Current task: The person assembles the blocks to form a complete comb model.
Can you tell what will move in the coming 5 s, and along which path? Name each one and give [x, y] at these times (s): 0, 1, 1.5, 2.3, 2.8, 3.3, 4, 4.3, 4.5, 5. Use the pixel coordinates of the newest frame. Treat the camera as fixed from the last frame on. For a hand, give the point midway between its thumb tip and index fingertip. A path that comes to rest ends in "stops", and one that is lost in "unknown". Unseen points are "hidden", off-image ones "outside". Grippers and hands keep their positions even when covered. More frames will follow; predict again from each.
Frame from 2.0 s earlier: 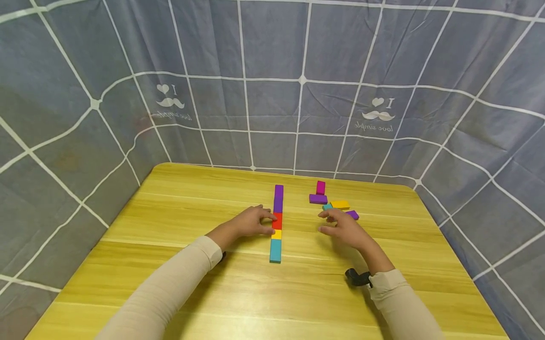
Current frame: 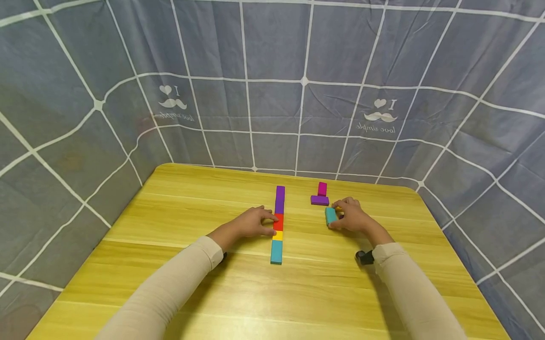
teal block: [330, 217] [317, 227] [296, 244] [277, 274] stops
right hand: [328, 216] [313, 228] [292, 247] [273, 278] [272, 282] [271, 280] [269, 278] [270, 279] [270, 278] [293, 234]

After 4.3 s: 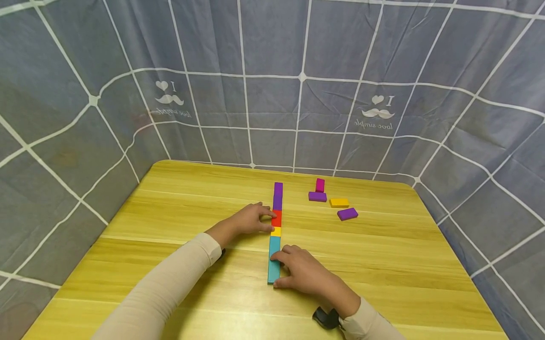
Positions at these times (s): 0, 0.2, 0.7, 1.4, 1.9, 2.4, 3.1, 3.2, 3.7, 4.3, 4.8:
purple block: [318, 196] [318, 196] [318, 196] [318, 196] [317, 196] [317, 197] [308, 194] [306, 193] [296, 194] [294, 191] [291, 190]
left hand: [272, 224] [272, 224] [274, 221] [278, 209] stops
right hand: [268, 275] [269, 274] [292, 230] [321, 194] [319, 196] [319, 197] [309, 194] [307, 193] [296, 194] [294, 191] [292, 190]

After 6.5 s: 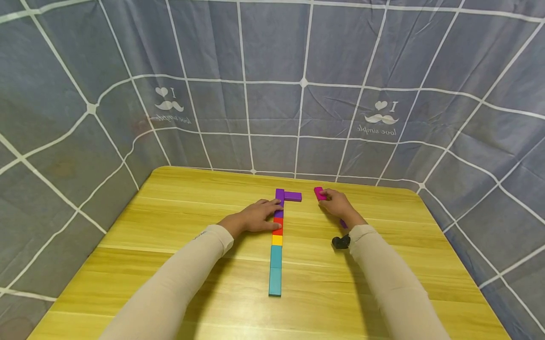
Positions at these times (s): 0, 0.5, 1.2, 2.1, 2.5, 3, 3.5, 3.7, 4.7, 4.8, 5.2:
magenta block: [320, 194] [319, 197] [318, 199] [305, 205] [299, 210] [297, 209] stops
right hand: [317, 198] [319, 201] [320, 201] [308, 205] [302, 211] [300, 209] [297, 208] stops

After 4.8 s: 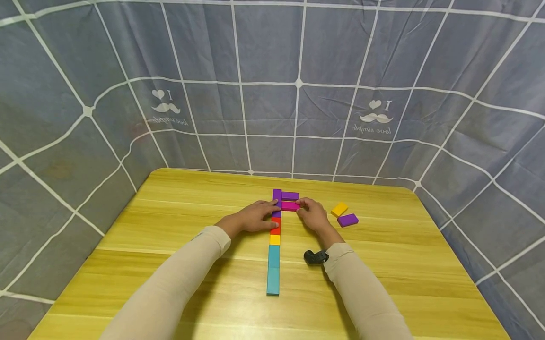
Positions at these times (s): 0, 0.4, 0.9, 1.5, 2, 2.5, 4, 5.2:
yellow block: [340, 209] [340, 209] [340, 209] [340, 209] [340, 209] [340, 209] [336, 208] [302, 215]
right hand: [295, 206] [294, 206] [295, 206] [313, 199] [344, 202] [341, 205] [337, 209] [304, 215]

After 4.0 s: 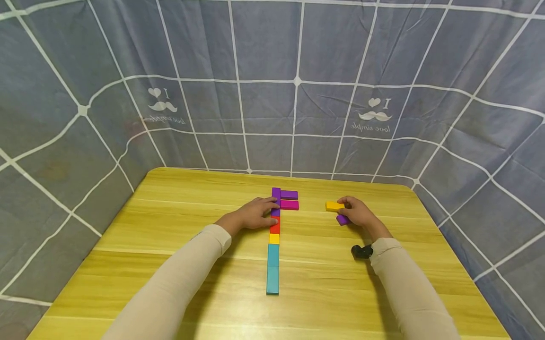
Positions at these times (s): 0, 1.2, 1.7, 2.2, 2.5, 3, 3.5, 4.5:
yellow block: [335, 206] [301, 214] [293, 216] stops
right hand: [336, 207] [304, 213] [294, 217] [291, 216] [290, 216] [290, 216] [304, 212] [353, 211]

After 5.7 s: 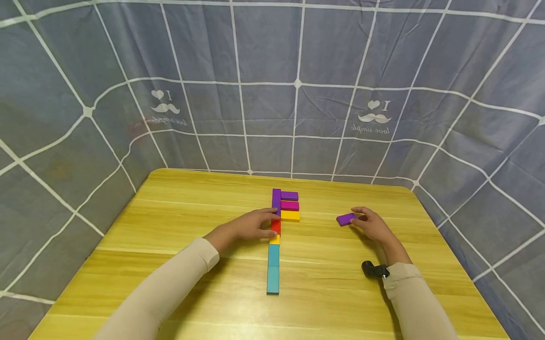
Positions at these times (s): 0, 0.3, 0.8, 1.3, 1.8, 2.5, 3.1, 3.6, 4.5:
left hand: [276, 227] [274, 239] [273, 252] [272, 258] [272, 259] unknown

